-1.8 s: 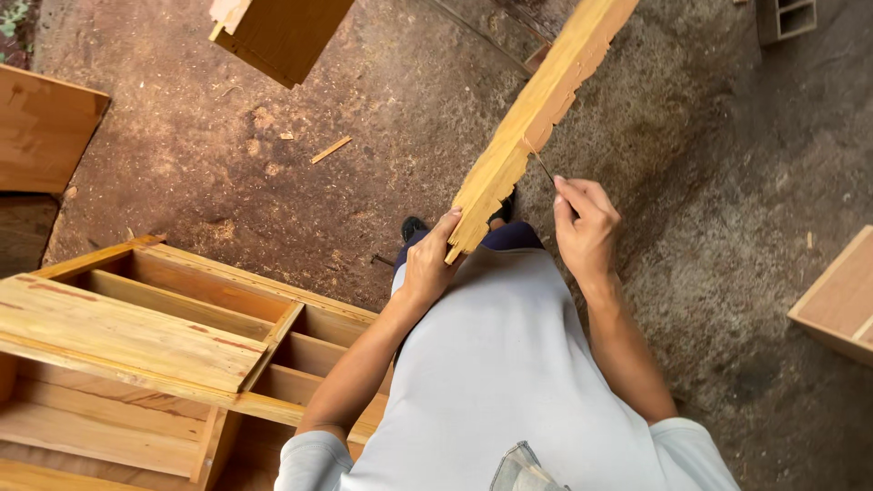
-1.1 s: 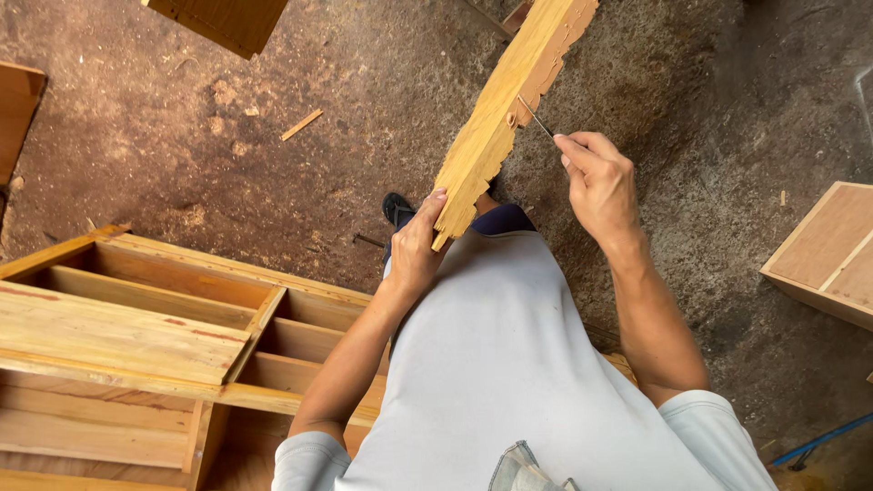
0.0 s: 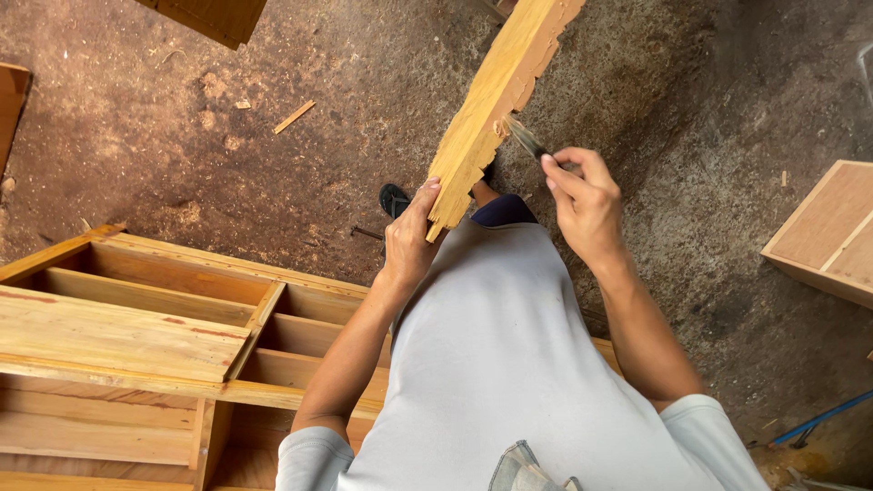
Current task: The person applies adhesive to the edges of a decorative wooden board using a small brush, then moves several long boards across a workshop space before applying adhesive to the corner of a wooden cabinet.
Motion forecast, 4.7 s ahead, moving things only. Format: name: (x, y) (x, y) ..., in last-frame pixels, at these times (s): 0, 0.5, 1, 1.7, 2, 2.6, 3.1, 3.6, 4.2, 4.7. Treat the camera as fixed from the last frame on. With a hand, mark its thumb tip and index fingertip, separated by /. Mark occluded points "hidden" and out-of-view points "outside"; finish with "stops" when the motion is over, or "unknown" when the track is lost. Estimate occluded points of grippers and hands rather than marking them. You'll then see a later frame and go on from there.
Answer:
long carved wooden board: (502, 87) (504, 88) (502, 95) (494, 106) (490, 112) (488, 119) (489, 119) (485, 121) (481, 124) (495, 124)
black-handled putty knife: (531, 143) (530, 140) (522, 174) (498, 185) (521, 179) (503, 181) (532, 155) (507, 188) (497, 168) (500, 190)
right hand: (548, 181)/(543, 161) (554, 167)/(542, 147) (542, 198)/(533, 182) (538, 196)/(523, 181) (540, 210)/(534, 195) (540, 209)/(524, 192) (554, 190)/(546, 171) (534, 208)/(519, 192) (528, 195)/(514, 177) (514, 214)/(507, 203)

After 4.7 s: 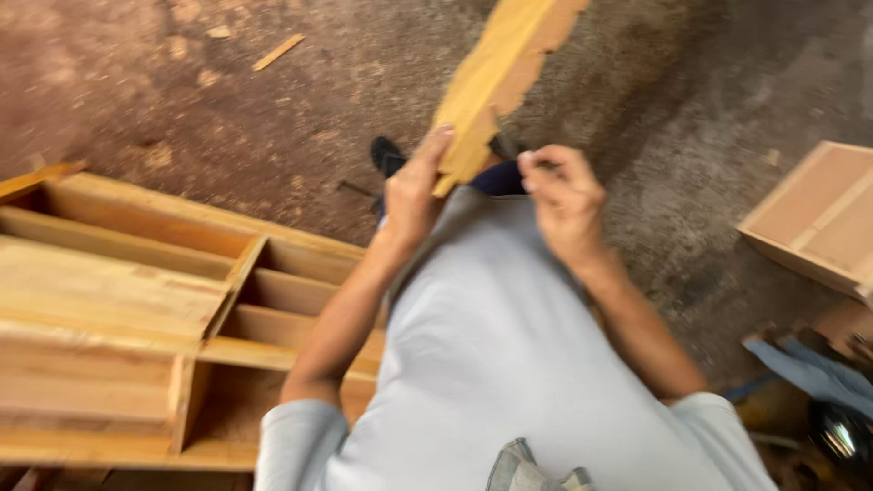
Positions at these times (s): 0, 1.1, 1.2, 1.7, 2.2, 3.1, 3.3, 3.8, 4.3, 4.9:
long carved wooden board: (507, 71) (544, 14) (519, 36) (512, 38) (501, 54) (505, 50) (503, 43) outside outside outside
black-handled putty knife: (510, 147) (545, 142) (539, 141) (515, 135) (532, 143) (499, 158) (495, 152) (517, 87) (542, 15) (543, 52)
left hand: (447, 173)/(440, 131) (450, 169)/(435, 135) (447, 171)/(434, 136) (448, 174)/(433, 132) (451, 174)/(435, 131) (445, 172)/(436, 129) (443, 171)/(433, 131) (445, 158)/(413, 138) (419, 137)/(390, 130) (425, 142)/(397, 133)
right hand: (523, 175)/(517, 161) (563, 181)/(567, 160) (561, 181)/(564, 160) (537, 169)/(533, 148) (546, 162)/(537, 145) (536, 178)/(524, 155) (535, 171)/(519, 150) (638, 48)/(630, 23) (587, 49)/(566, 27) (573, 77)/(556, 60)

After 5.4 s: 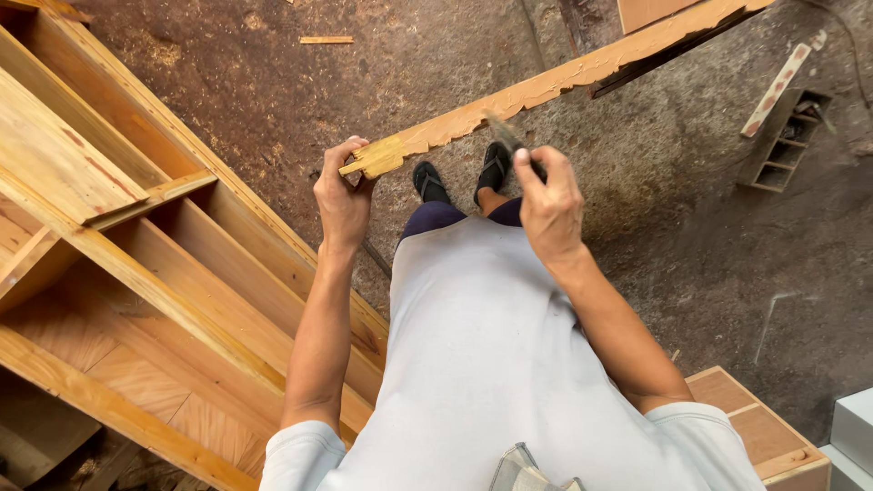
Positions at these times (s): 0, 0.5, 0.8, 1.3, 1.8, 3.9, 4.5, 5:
long carved wooden board: (573, 74) (588, 71) (624, 41) (648, 33) (614, 39) hidden hidden (573, 107)
black-handled putty knife: (510, 140) (639, 93) (773, 27) (590, 90) (569, 111) outside outside outside
right hand: (528, 164)/(521, 144) (641, 132)/(641, 112) (775, 85)/(784, 54) (607, 121)/(605, 98) (590, 144)/(583, 121) outside outside outside

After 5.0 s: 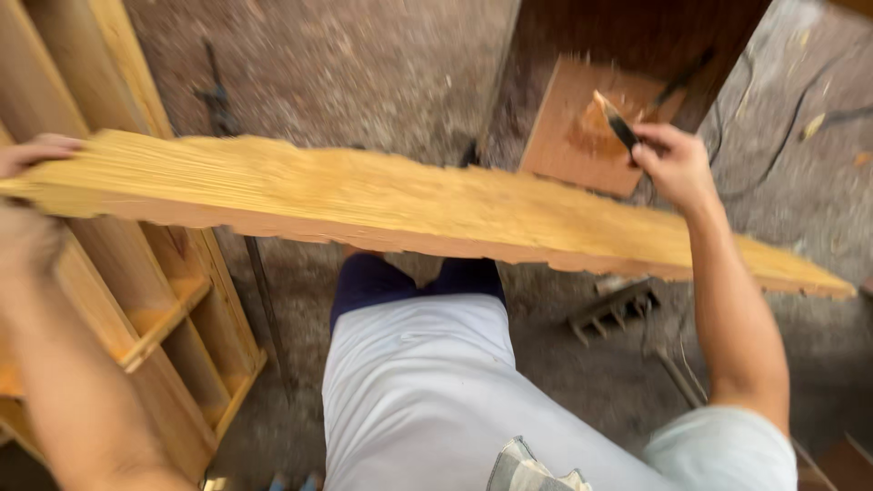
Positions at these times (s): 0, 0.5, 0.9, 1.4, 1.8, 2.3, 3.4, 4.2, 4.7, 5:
long carved wooden board: (409, 207) (416, 268) (324, 264) (287, 266) (277, 270) (271, 271) (277, 264) (281, 270) (261, 273) (264, 271)
black-handled putty knife: (621, 130) (522, 260) (168, 198) (84, 159) (86, 143) (111, 162) (92, 153) (104, 153) (99, 155) (128, 163)
left hand: (64, 199)/(73, 196) (106, 153)/(107, 144) (111, 153)/(106, 144) (99, 172)/(85, 156) (100, 176)/(85, 159) (120, 175)/(104, 163) (129, 164)/(116, 152) (128, 164)/(114, 154) (116, 170)/(98, 159) (113, 166)/(101, 157)
right hand: (635, 153)/(631, 135) (523, 293)/(527, 272) (202, 210)/(172, 199) (121, 160)/(79, 158) (134, 148)/(83, 145) (134, 156)/(102, 160) (116, 128)/(72, 159) (127, 131)/(96, 155) (121, 122)/(84, 162) (154, 134)/(113, 172)

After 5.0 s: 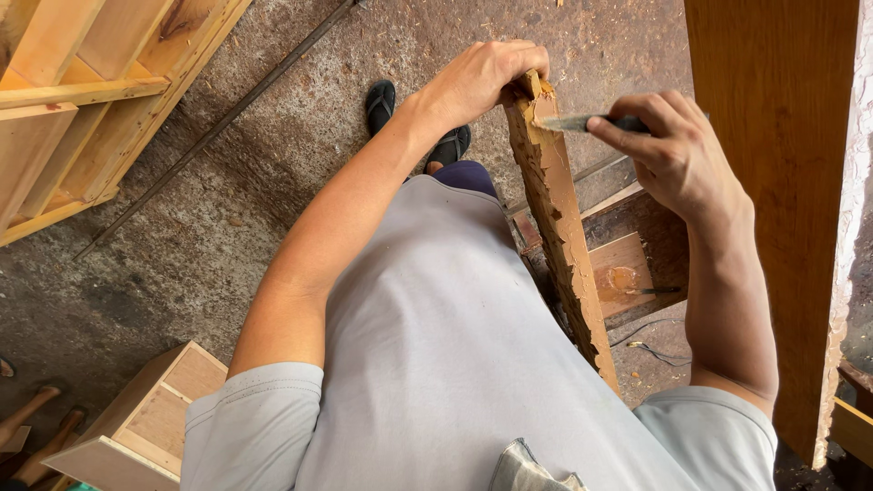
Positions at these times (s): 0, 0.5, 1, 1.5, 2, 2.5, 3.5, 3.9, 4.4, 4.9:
black-handled putty knife: (587, 123) (580, 113) (581, 112) (578, 134) (590, 126) (584, 114) (598, 100) (593, 106) (607, 127) (586, 106)
right hand: (634, 138)/(588, 125) (625, 128)/(583, 116) (627, 131)/(585, 117) (627, 149)/(577, 137) (624, 149)/(594, 138) (629, 134)/(590, 122) (623, 117)/(604, 109) (625, 118)/(601, 114) (638, 147)/(609, 139) (625, 130)/(598, 118)

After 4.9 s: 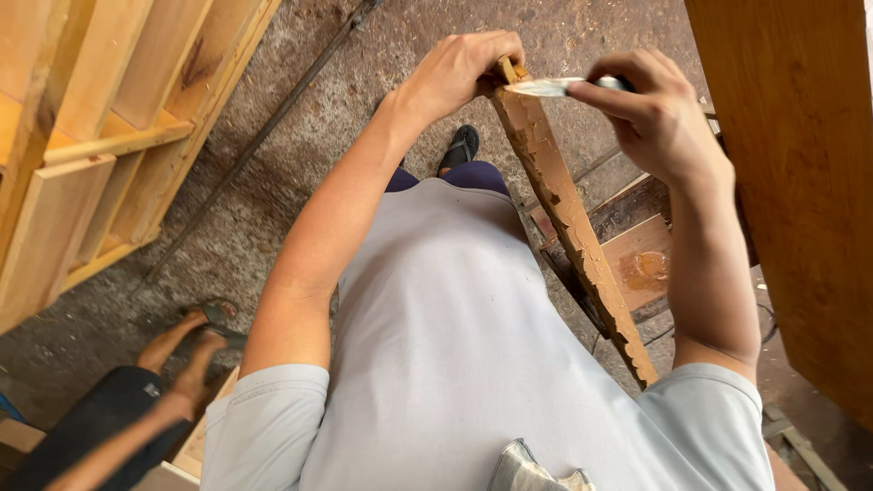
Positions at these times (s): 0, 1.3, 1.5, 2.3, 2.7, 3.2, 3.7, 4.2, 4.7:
long carved wooden board: (582, 248) (603, 299) (611, 310) (613, 293) (608, 252) (605, 252) (567, 220) (559, 215) (587, 229)
black-handled putty knife: (563, 87) (551, 367) (541, 388) (534, 332) (481, 260) (458, 212) (450, 150) (430, 119) (394, 194)
left hand: (500, 72)/(513, 62) (498, 99)/(524, 77) (496, 94)/(523, 72) (474, 79)/(528, 88) (476, 73)/(534, 93) (472, 81)/(536, 103) (461, 60)/(538, 104) (458, 51)/(533, 104) (488, 49)/(551, 93)
right hand: (607, 106)/(575, 97) (529, 377)/(543, 372) (523, 387)/(536, 380) (523, 317)/(530, 314) (478, 240)/(484, 237) (458, 196)/(467, 193) (453, 129)/(456, 129) (441, 86)/(448, 91) (400, 185)/(412, 183)

